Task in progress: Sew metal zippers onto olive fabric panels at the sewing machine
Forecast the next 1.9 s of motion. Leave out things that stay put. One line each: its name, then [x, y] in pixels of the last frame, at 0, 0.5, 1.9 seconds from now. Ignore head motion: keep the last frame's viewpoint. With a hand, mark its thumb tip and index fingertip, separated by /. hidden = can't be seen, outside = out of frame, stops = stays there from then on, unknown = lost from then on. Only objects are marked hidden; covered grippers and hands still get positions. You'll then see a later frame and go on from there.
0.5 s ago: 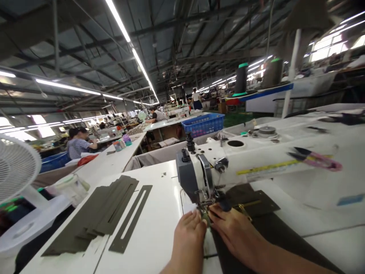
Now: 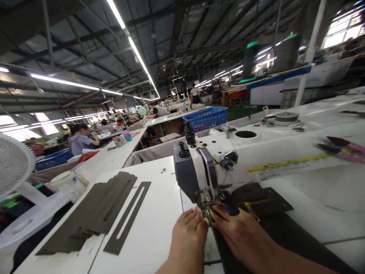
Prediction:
left hand: [209, 224]/[212, 225] [209, 221]/[210, 225] [201, 220]/[211, 221]

